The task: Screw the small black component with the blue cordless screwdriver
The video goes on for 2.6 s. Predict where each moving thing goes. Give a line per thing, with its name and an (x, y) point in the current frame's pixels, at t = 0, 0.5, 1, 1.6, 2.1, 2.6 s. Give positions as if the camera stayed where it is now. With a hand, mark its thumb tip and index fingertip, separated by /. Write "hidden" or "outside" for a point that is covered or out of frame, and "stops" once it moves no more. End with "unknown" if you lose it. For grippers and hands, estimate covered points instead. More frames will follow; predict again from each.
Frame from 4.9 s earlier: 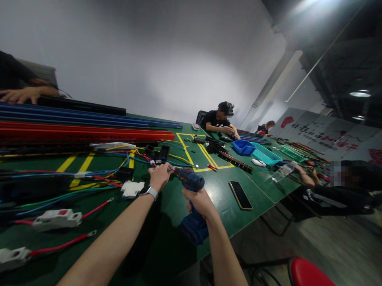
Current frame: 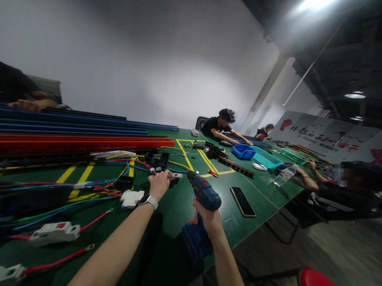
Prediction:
blue cordless screwdriver: (204, 201) (217, 178) stops
black smartphone: (243, 202) (243, 202) (243, 202) (246, 197) (248, 193) (246, 195)
right hand: (194, 199)/(194, 201) (212, 175)/(212, 177) (227, 190)/(230, 181) (241, 199)/(244, 196) (259, 193)/(247, 184) (253, 190)/(243, 187)

